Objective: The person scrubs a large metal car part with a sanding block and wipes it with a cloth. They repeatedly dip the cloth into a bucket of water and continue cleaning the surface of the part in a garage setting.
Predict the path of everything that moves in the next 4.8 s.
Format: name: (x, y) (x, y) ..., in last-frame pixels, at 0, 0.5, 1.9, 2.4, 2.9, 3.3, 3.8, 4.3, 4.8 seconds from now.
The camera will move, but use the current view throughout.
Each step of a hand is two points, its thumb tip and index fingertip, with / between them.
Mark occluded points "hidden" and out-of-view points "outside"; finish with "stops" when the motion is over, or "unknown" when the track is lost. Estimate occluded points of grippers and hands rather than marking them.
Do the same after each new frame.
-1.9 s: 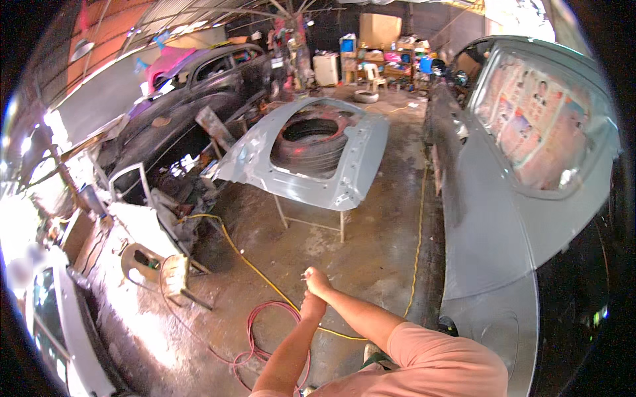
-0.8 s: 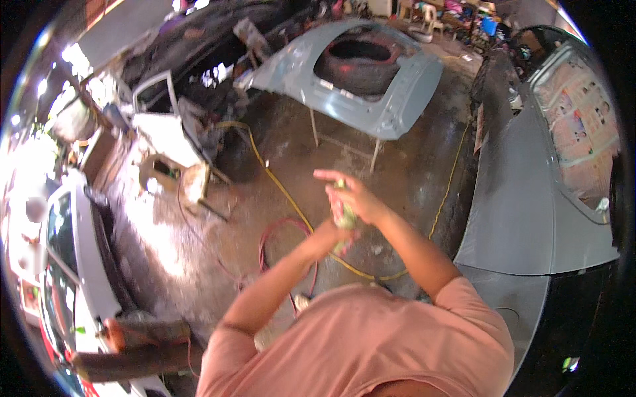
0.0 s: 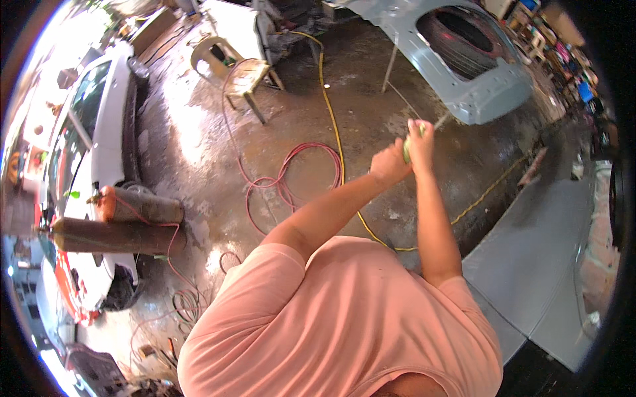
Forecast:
yellow-green cloth: (408, 149) (433, 213) (358, 193) (341, 212) (368, 200) (346, 177) (341, 162) (320, 174) (374, 205)
left hand: (414, 161)/(398, 148) (437, 182)/(450, 227) (334, 181)/(336, 184) (323, 212)/(315, 197) (337, 211)/(344, 199) (314, 178)/(331, 168) (297, 142)/(301, 143) (337, 182)/(346, 181) (392, 213)/(402, 215)
right hand: (410, 122)/(416, 121) (490, 172)/(477, 137) (402, 158)/(401, 158) (369, 181)/(367, 184) (412, 161)/(405, 162) (394, 161)/(391, 163) (440, 155)/(436, 152) (271, 211)/(271, 193) (439, 213)/(417, 199)

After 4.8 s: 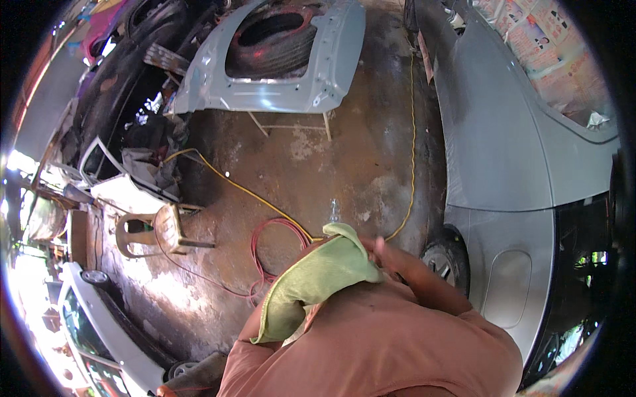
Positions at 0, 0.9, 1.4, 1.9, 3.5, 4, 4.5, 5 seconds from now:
yellow-green cloth: (318, 275) (403, 161) (399, 126) (373, 72) (324, 31) (329, 17) (344, 4) (351, 8)
left hand: (337, 268)/(348, 257) (356, 168)/(350, 161) (378, 109)/(376, 114) (350, 84)/(362, 86) (331, 34)/(326, 32) (341, 21)/(333, 14) (357, 4)/outside (361, 9)/(360, 6)
right hand: (366, 247)/(342, 245) (444, 143)/(440, 149) (421, 130)/(422, 133) (376, 78)/(375, 78) (434, 109)/(435, 113) (421, 67)/(421, 70) (438, 80)/(438, 83) (437, 83)/(436, 85)

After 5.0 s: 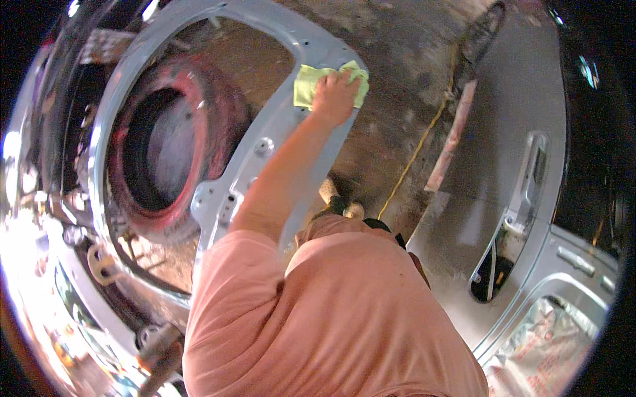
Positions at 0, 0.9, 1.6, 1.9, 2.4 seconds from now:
yellow-green cloth: (328, 86) (236, 241) (221, 305) (228, 308) (240, 307)
left hand: (351, 96)/(358, 80) (261, 240)/(250, 225) (238, 304)/(223, 299) (240, 306)/(223, 306) (247, 311)/(233, 309)
right hand: (404, 260)/(404, 256) (390, 219)/(393, 223) (367, 253)/(369, 250) (378, 269)/(378, 263) (371, 269)/(371, 267)

